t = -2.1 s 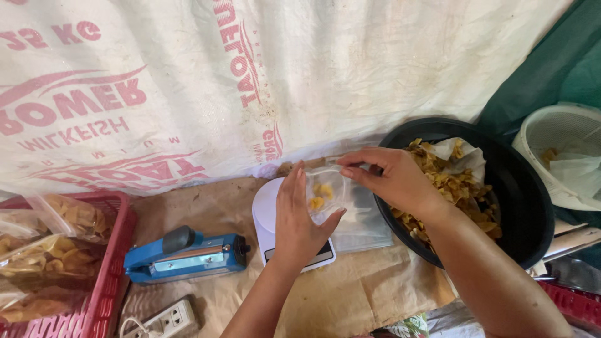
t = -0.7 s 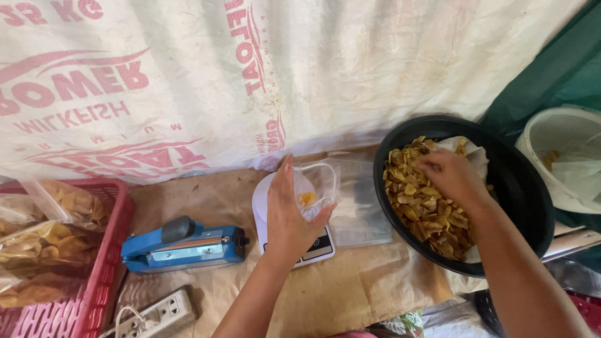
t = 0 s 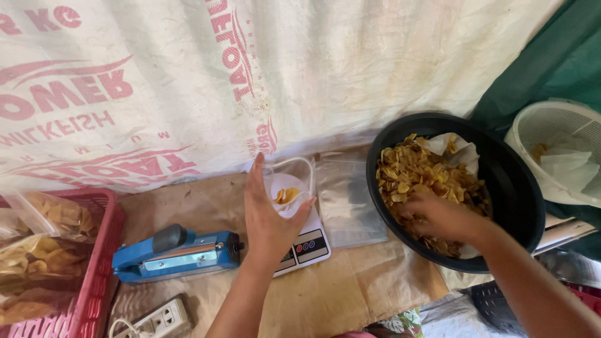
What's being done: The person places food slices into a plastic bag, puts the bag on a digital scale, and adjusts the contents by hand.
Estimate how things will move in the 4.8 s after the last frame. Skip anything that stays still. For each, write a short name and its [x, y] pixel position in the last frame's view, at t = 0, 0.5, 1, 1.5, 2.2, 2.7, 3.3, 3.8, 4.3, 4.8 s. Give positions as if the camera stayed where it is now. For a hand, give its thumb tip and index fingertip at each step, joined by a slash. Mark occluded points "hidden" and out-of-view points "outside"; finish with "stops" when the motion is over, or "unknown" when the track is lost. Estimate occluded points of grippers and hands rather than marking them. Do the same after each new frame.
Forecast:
clear zip plastic bag: [288, 188] [284, 187] [309, 192] [292, 187] [287, 185] [289, 184] [322, 192] [294, 183] [303, 184] [292, 182]
left hand: [311, 200]/[257, 160] [304, 200]/[251, 162] [327, 206]/[284, 171] [315, 201]/[264, 164] [308, 199]/[253, 160] [310, 198]/[260, 162] [339, 210]/[301, 171] [317, 199]/[265, 158] [322, 198]/[275, 160] [314, 198]/[263, 158]
right hand: [411, 228]/[400, 211] [441, 192]/[437, 180] [405, 175]/[407, 163] [394, 185]/[390, 173] [454, 178]/[444, 174] [422, 205]/[434, 194] [375, 172]/[373, 165] [406, 171]/[404, 166] [396, 159]/[395, 151] [407, 155]/[408, 143]

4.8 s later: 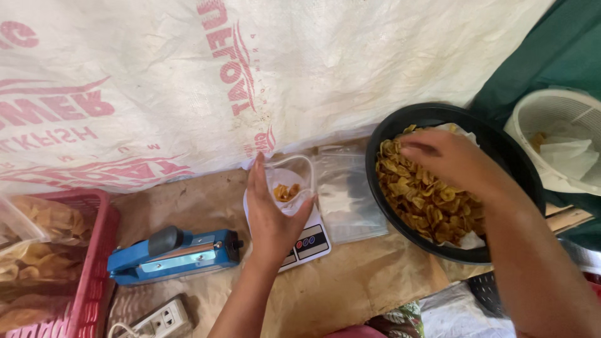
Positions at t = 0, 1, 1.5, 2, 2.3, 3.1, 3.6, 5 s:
clear zip plastic bag: [289, 184] [290, 182] [298, 186] [305, 192] [312, 191] [303, 188] [298, 189] [314, 186]
left hand: [312, 199]/[259, 161] [312, 196]/[259, 157] [319, 200]/[270, 164] [325, 204]/[279, 170] [332, 204]/[289, 171] [322, 200]/[278, 168] [319, 201]/[272, 170] [331, 200]/[288, 165]
right hand: [406, 154]/[407, 141] [437, 181]/[431, 166] [431, 210]/[429, 208] [420, 161]/[424, 158] [404, 154]/[404, 142] [416, 170]/[418, 162] [418, 207]/[415, 190] [401, 162]/[406, 155]

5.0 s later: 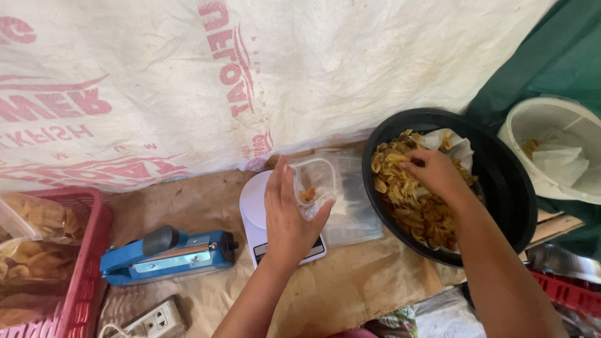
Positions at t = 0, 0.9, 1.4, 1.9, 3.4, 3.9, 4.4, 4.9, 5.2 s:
right hand: [399, 165]/[404, 158] [383, 163]/[384, 157] [362, 147]/[356, 136] [400, 199]/[397, 195] [404, 175]/[404, 169] [389, 155]/[388, 146] [415, 169]/[417, 164] [381, 165]/[379, 154] [398, 201]/[402, 188]

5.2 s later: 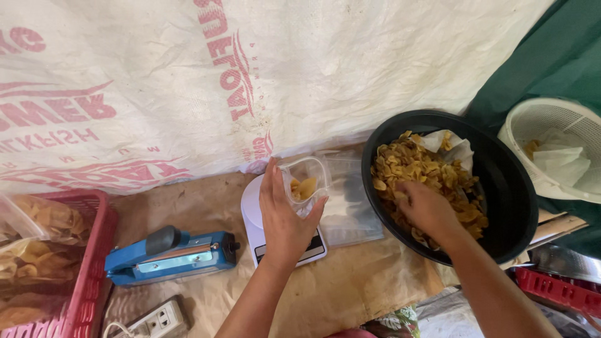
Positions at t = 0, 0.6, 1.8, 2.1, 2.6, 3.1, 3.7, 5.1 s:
left hand: [323, 199]/[275, 167] [331, 201]/[288, 169] [312, 196]/[261, 168] [313, 196]/[262, 169] [313, 195]/[264, 169] [313, 195]/[264, 168] [323, 200]/[278, 172] [315, 196]/[265, 168]
right hand: [399, 202]/[402, 189] [336, 162]/[338, 142] [429, 235]/[438, 207] [435, 228]/[439, 199] [435, 170]/[430, 163] [462, 221]/[470, 211] [342, 170]/[336, 154] [413, 186]/[409, 176]

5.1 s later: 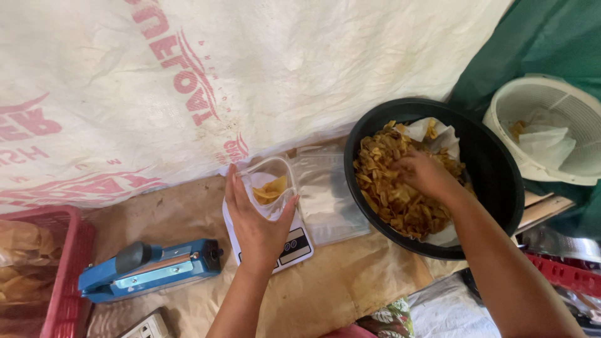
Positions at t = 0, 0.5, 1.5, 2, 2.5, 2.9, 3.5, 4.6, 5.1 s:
clear zip plastic bag: [269, 187] [265, 187] [274, 190] [276, 194] [274, 194] [272, 194] [271, 194] [263, 199] [253, 199]
left hand: [294, 197]/[236, 173] [289, 198]/[231, 176] [299, 200]/[245, 180] [301, 203]/[247, 183] [298, 205]/[243, 183] [297, 205]/[241, 184] [296, 203]/[240, 185] [291, 205]/[229, 188] [282, 203]/[218, 191]
right hand: [398, 178]/[393, 167] [436, 174]/[434, 155] [337, 157]/[337, 146] [369, 185]/[364, 170] [373, 209]/[364, 191] [415, 177]/[406, 161] [411, 175]/[409, 156] [260, 180]/[250, 171] [261, 211]/[250, 189]

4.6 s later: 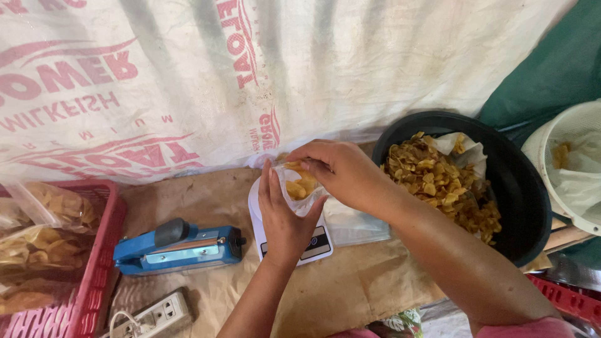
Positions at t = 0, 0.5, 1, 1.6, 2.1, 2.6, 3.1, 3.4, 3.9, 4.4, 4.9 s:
left hand: [323, 197]/[272, 169] [313, 195]/[260, 172] [267, 204]/[265, 204] [263, 203]/[263, 197] [273, 204]/[272, 197] [274, 200]/[272, 193] [266, 192]/[272, 190] [266, 194]/[271, 190] [259, 192]/[264, 187] [273, 197]/[275, 194] [261, 189]/[260, 183]
right hand: [301, 166]/[292, 157] [300, 195]/[292, 172] [336, 199]/[326, 172] [458, 204]/[458, 193] [396, 178]/[401, 172] [318, 168]/[317, 158] [350, 197]/[346, 176] [345, 182]/[337, 175] [322, 186]/[324, 182] [334, 171]/[341, 173] [332, 178]/[337, 178]

